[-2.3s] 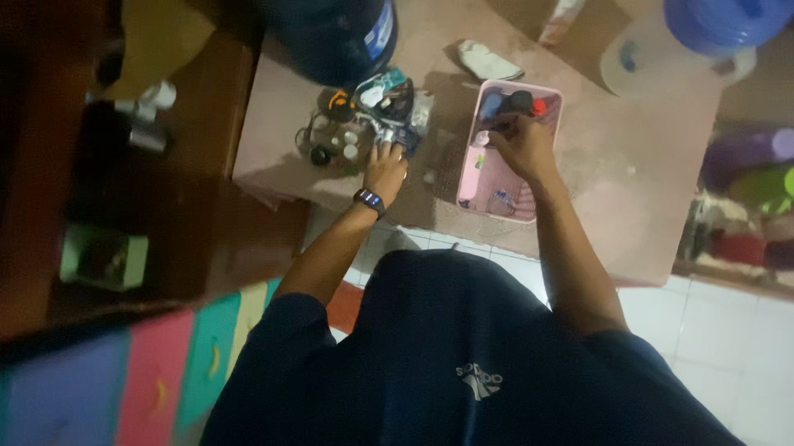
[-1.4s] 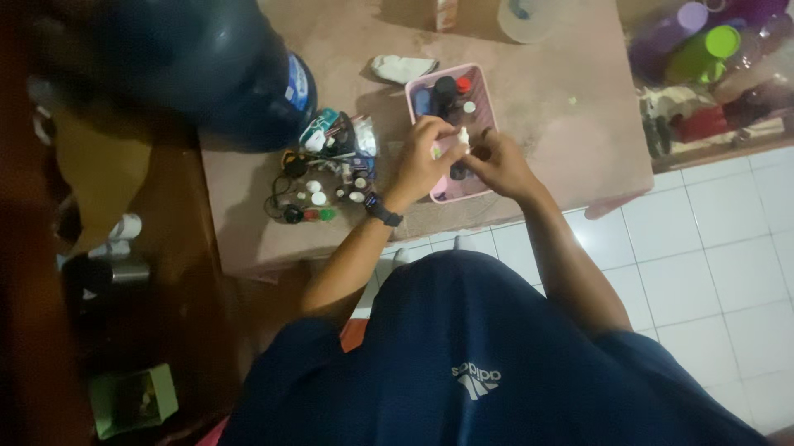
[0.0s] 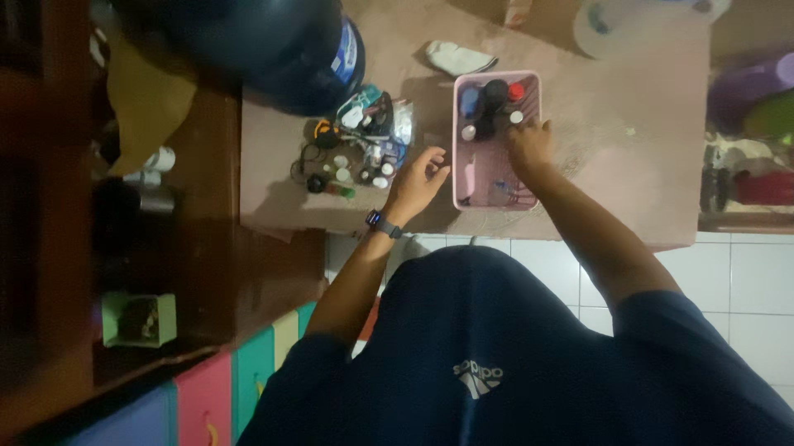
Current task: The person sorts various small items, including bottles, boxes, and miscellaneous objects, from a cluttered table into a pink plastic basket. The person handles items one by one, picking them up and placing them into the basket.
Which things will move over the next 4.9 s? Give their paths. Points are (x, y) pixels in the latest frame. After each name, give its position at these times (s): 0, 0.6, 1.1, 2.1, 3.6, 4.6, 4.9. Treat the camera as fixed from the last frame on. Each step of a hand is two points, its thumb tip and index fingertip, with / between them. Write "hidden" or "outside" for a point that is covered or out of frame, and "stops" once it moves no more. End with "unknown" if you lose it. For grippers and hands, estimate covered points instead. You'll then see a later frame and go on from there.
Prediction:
small white-capped bottle: (387, 168) (387, 168) (379, 176) (512, 145) hidden (514, 145) (514, 145)
small brown bottle with pale cap: hidden hidden hidden (390, 151) (494, 143) (516, 153) (512, 148)
left hand: (448, 171)/(443, 153) (373, 178)/(373, 168) (380, 177)/(376, 169) (408, 156)/(394, 138) (496, 141)/(481, 141) (472, 184)/(465, 177) (445, 187)/(439, 178)
right hand: (516, 141)/(516, 137) (472, 146)/(479, 137) (451, 164)/(458, 144) (508, 147)/(510, 140) (482, 156)/(486, 138) (518, 156)/(519, 156) (514, 167)/(512, 150)

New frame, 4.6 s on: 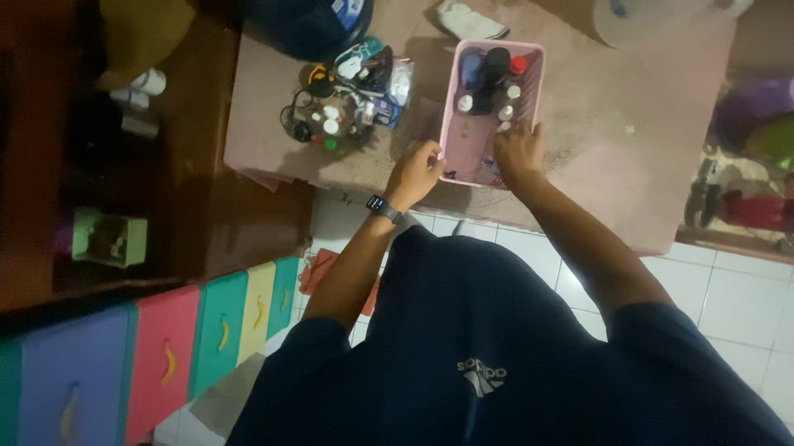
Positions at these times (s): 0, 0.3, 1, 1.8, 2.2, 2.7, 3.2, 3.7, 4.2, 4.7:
clear glass perfume bottle: (361, 128) (361, 128) (339, 111) (392, 123) (498, 106) (524, 140) (514, 152) (499, 163) (495, 163) hidden
left hand: (444, 160)/(438, 152) (419, 161)/(414, 150) (346, 123)/(349, 116) (390, 112)/(386, 100) (442, 113)/(445, 108) (499, 179)/(519, 171) (493, 181)/(491, 161) (480, 170)/(486, 169) (469, 158)/(476, 151) (378, 123)/(377, 96)
right hand: (502, 142)/(504, 142) (494, 152)/(496, 135) (417, 139)/(423, 124) (380, 135)/(386, 92) (484, 117)/(509, 99) (514, 150)/(536, 131) (504, 167)/(520, 142) (497, 167)/(502, 166) (488, 162)/(499, 156) (420, 132)/(427, 120)

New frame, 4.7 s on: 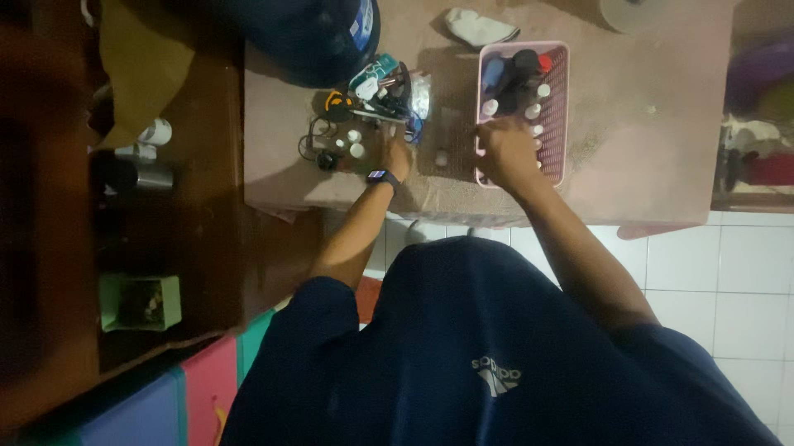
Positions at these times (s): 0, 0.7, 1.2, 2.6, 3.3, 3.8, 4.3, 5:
small clear bottle with silver top: (391, 133) (430, 135) (546, 118) hidden (529, 122) stops
small bottle with green cap: (357, 171) (357, 171) (357, 171) (357, 171) (368, 165) (467, 142) (508, 126) (498, 109)
small bottle with red cap: (340, 164) (340, 164) (340, 164) (340, 164) (335, 160) (393, 147) (458, 128) (469, 124)
left hand: (406, 145)/(402, 118) (434, 150)/(429, 133) (509, 138)/(511, 112) (402, 157)/(392, 143) (345, 169)/(345, 157) (399, 153)/(396, 143) (462, 130)/(462, 120) (470, 129)/(468, 119)
right hand: (470, 152)/(474, 140) (475, 156)/(482, 126) (548, 125)/(557, 107) (461, 119)/(463, 107) (364, 165)/(368, 162) (459, 149)/(470, 138) (506, 136)/(506, 129) (498, 112)/(500, 109)

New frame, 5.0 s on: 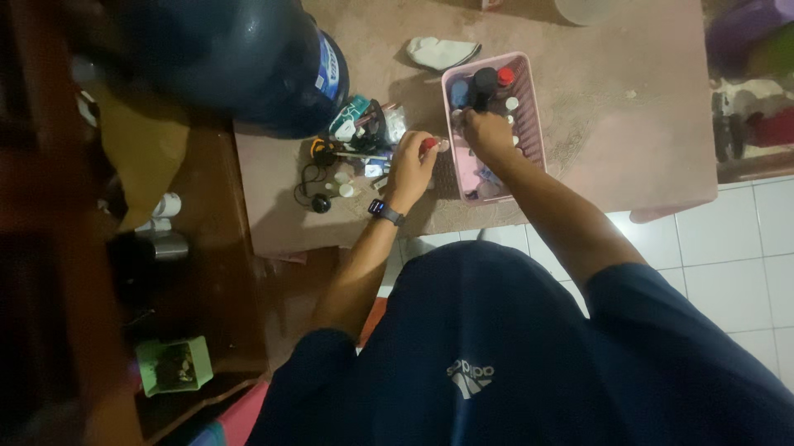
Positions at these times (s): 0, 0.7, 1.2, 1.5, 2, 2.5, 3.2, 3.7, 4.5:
small bottle with red cap: (433, 144) (484, 130) (479, 129) (474, 129) (465, 128) stops
clear bottle with wide white cap: (346, 191) (346, 191) (346, 191) (346, 191) (351, 186) (356, 181) (373, 178) (451, 127) (490, 129)
small bottle with round white cap: (342, 177) (342, 177) (342, 177) (342, 177) (341, 172) (339, 167) (343, 163) (366, 126) (469, 139)
left hand: (436, 148)/(432, 139) (488, 132)/(484, 132) (482, 124)/(478, 128) (490, 138)/(479, 114) (360, 181)/(357, 164) (343, 173)/(346, 168) (330, 179)/(330, 157) (358, 131)/(360, 120) (481, 158)/(477, 155)
right hand: (467, 123)/(468, 120) (514, 132)/(519, 119) (522, 131)/(525, 114) (507, 125)/(509, 109) (407, 161)/(410, 154) (364, 205)/(341, 182) (359, 189)/(362, 177) (437, 130)/(456, 121) (495, 142)/(495, 132)

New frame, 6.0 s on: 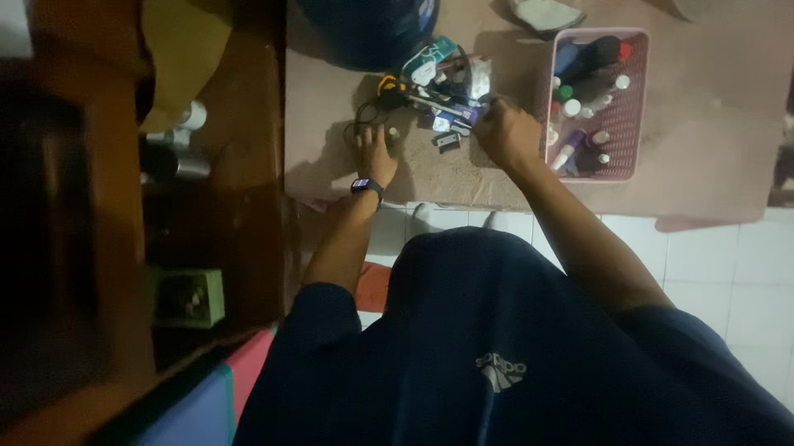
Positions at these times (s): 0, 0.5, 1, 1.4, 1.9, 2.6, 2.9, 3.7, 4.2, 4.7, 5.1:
yellow-green spray bottle: (392, 134) (397, 122) (497, 111) (546, 105) (554, 113) (558, 121) (570, 119) (600, 121) (625, 85) (606, 82) (612, 82)
round black gadget with cord: (367, 136) (378, 127) (479, 118) (523, 112) (531, 120) (534, 127) (547, 126) (551, 114) (554, 108) (540, 102) (542, 103)
purple tube with white cap: (568, 149) (568, 149) (568, 149) (568, 149) (561, 163) hidden hidden hidden hidden hidden hidden
left hand: (392, 158)/(380, 125) (404, 125)/(394, 115) (507, 124)/(493, 112) (560, 119)/(543, 106) (573, 125)/(552, 115) (577, 135)/(560, 122) (586, 134)/(571, 123) (590, 136)/(584, 131) (591, 111)/(575, 115) (571, 104)/(561, 105) (579, 107)/(569, 106)
right hand: (485, 115)/(485, 101) (500, 133)/(514, 126) (533, 127)/(542, 93) (603, 118)/(602, 104) (554, 166)/(544, 165) (576, 157)/(563, 147) (610, 125)/(607, 124) (622, 131)/(627, 109) (632, 84)/(646, 81) (603, 83)/(608, 74) (617, 83)/(620, 76)

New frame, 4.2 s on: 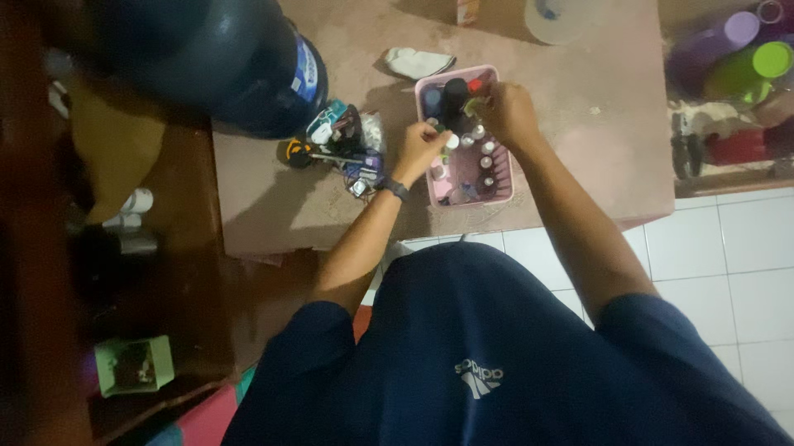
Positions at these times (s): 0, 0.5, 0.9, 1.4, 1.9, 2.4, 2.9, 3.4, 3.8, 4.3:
round black gadget with cord: (428, 136) (412, 134) (408, 136) (399, 119) (375, 92) (331, 144) (322, 138) (310, 138) (294, 178) (312, 159)
left hand: (451, 135)/(441, 140) (429, 132)/(425, 134) (431, 135)/(425, 135) (405, 113)/(390, 100) (373, 143)/(380, 146) (317, 116)/(322, 110) (315, 136)/(324, 133) (313, 173)/(316, 176) (282, 156)/(285, 160) (310, 167)/(322, 173)
right hand: (474, 106)/(486, 101) (468, 106)/(471, 98) (471, 106)/(472, 99) (405, 153)/(391, 103) (367, 107)/(381, 76) (343, 152)/(343, 136) (324, 150)/(327, 126) (310, 147)/(324, 126) (299, 182)/(306, 164) (310, 162)/(312, 152)

